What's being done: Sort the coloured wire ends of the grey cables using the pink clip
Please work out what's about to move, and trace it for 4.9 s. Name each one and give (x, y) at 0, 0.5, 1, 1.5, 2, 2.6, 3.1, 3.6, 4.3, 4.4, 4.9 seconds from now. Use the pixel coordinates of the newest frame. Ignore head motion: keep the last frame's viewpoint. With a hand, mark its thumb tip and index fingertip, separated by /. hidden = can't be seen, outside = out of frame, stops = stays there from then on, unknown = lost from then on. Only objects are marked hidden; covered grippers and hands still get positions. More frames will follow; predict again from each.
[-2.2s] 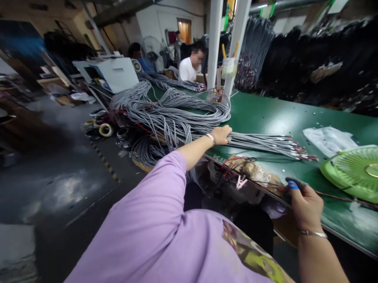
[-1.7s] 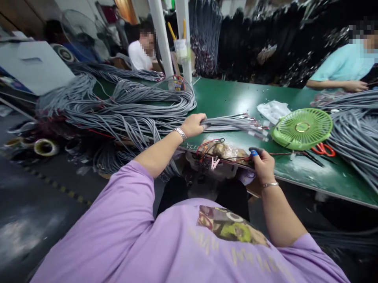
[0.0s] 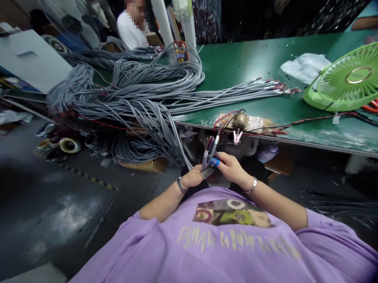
bunch of grey cables with coloured wire ends: (206, 161) (206, 167) (198, 157) (220, 159) (193, 161) (207, 168) (210, 168) (211, 170) (222, 166) (216, 157) (217, 159)
left hand: (215, 171)/(213, 178) (203, 177)/(210, 169) (210, 164)/(218, 155) (224, 169)/(227, 169) (206, 160)/(212, 155) (212, 177)/(204, 183) (211, 182)/(205, 184) (209, 181)/(209, 182) (229, 171)/(228, 169) (225, 160)/(228, 163) (228, 162)/(225, 168)
right hand: (211, 160)/(212, 164) (217, 158)/(214, 158) (214, 162)/(214, 164) (224, 154)/(222, 159) (231, 153)/(222, 152) (220, 163)/(219, 157) (220, 161)/(217, 163) (216, 163)/(224, 164) (227, 157)/(230, 158) (237, 154)/(233, 153) (229, 148)/(227, 155)

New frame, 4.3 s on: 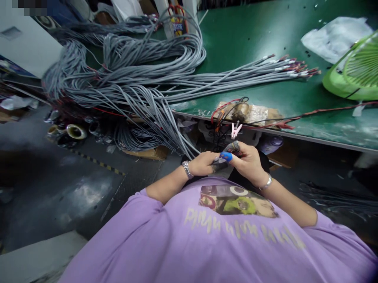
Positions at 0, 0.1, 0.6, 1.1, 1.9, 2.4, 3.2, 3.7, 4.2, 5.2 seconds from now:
bunch of grey cables with coloured wire ends: (217, 161) (211, 152) (213, 154) (206, 156) (211, 161) (214, 151) (212, 148) (206, 145) (210, 147) (210, 148)
left hand: (225, 166)/(225, 164) (220, 156)/(224, 158) (223, 158)/(221, 162) (217, 163)/(214, 163) (222, 165)/(218, 170) (228, 157)/(219, 163) (228, 153)/(221, 157) (223, 148)/(220, 154) (227, 151)/(222, 158) (226, 153)/(221, 160)
right hand: (221, 154)/(225, 155) (232, 151)/(229, 149) (225, 143)/(223, 149) (219, 173)/(217, 172) (221, 151)/(224, 153) (222, 150)/(224, 149) (222, 149)/(225, 147) (223, 146)/(226, 147) (223, 148)/(224, 148) (220, 147)/(224, 150)

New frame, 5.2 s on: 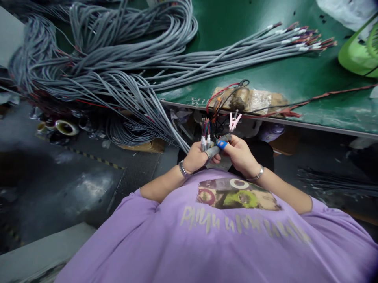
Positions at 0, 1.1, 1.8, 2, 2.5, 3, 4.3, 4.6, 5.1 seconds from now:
bunch of grey cables with coloured wire ends: (206, 143) (204, 141) (210, 141) (210, 142) (205, 140) (213, 129) (212, 132) stops
left hand: (224, 149)/(218, 156) (221, 145)/(216, 154) (226, 146)/(217, 157) (227, 148)/(217, 159) (223, 147)/(214, 156) (232, 139)/(223, 145) (232, 138)/(225, 147) (231, 138)/(223, 147) (231, 140)/(222, 149)
right hand: (217, 142)/(221, 145) (219, 143)/(220, 142) (225, 143)/(224, 140) (219, 145)/(223, 144) (244, 125)/(244, 133) (244, 105)/(227, 122) (238, 111)/(228, 122) (240, 108)/(227, 120) (244, 106)/(228, 119)

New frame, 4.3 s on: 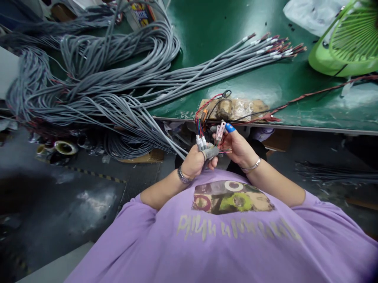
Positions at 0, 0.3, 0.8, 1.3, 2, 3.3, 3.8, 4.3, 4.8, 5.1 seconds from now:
bunch of grey cables with coloured wire ends: (201, 143) (201, 143) (201, 143) (199, 145) (202, 146) (197, 147) (200, 146) (197, 151) (210, 156) (204, 152)
left hand: (220, 148)/(215, 156) (219, 148)/(214, 156) (219, 150)/(213, 158) (219, 147)/(214, 157) (221, 147)/(217, 159) (217, 146)/(213, 156) (218, 146)/(215, 156) (215, 151)/(213, 161) (227, 162)/(219, 168) (221, 155)/(216, 162)
right hand: (223, 121)/(216, 131) (224, 118)/(215, 130) (229, 116)/(216, 128) (220, 125)/(217, 132) (226, 114)/(217, 128) (227, 115)/(216, 128) (225, 114)/(218, 127) (234, 124)/(219, 138) (214, 153)/(217, 154) (221, 151)/(220, 153)

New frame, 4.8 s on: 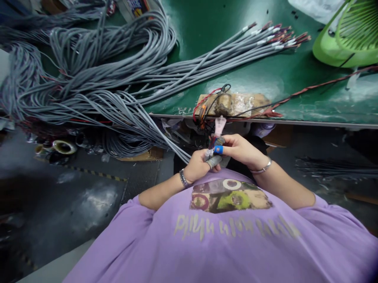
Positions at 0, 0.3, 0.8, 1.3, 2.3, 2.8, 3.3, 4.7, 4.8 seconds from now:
bunch of grey cables with coloured wire ends: (209, 153) (202, 149) (200, 153) (194, 148) (194, 147) (190, 146) (200, 140) stops
left hand: (227, 159)/(219, 165) (220, 152)/(215, 160) (217, 155)/(215, 163) (210, 147)/(210, 153) (209, 146)/(208, 153) (207, 145)/(205, 152) (219, 144)/(214, 152) stops
right hand: (213, 151)/(216, 152) (220, 148)/(219, 150) (211, 149)/(214, 151) (211, 148)/(215, 147) (212, 143)/(214, 144) (225, 128)/(225, 136) (226, 110)/(214, 125) (227, 112)/(215, 128) (227, 111)/(214, 128)

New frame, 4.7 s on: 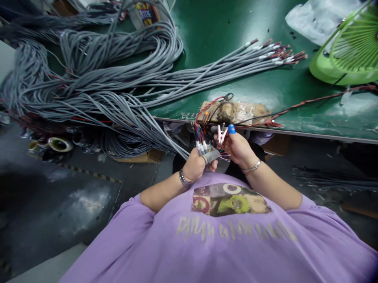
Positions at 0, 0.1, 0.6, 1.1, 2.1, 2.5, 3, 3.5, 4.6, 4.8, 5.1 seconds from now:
bunch of grey cables with coloured wire ends: (202, 147) (202, 147) (205, 146) (202, 149) (204, 149) (200, 153) (198, 149) (200, 148) (211, 163) (204, 156) (206, 158)
left hand: (221, 151)/(215, 159) (221, 151)/(215, 158) (222, 151)/(216, 159) (220, 150)/(215, 160) (221, 150)/(217, 161) (216, 153)/(214, 160) (216, 148)/(213, 156) (217, 148)/(214, 155) (229, 169)/(219, 174) (220, 160)/(216, 168) (222, 162)/(217, 168)
right hand: (230, 120)/(218, 134) (230, 119)/(217, 134) (232, 117)/(217, 132) (223, 127)/(218, 133) (226, 122)/(218, 132) (233, 120)/(218, 134) (227, 126)/(219, 134) (225, 120)/(217, 130) (216, 158)/(216, 159) (224, 152)/(220, 155) (215, 157)/(218, 158)

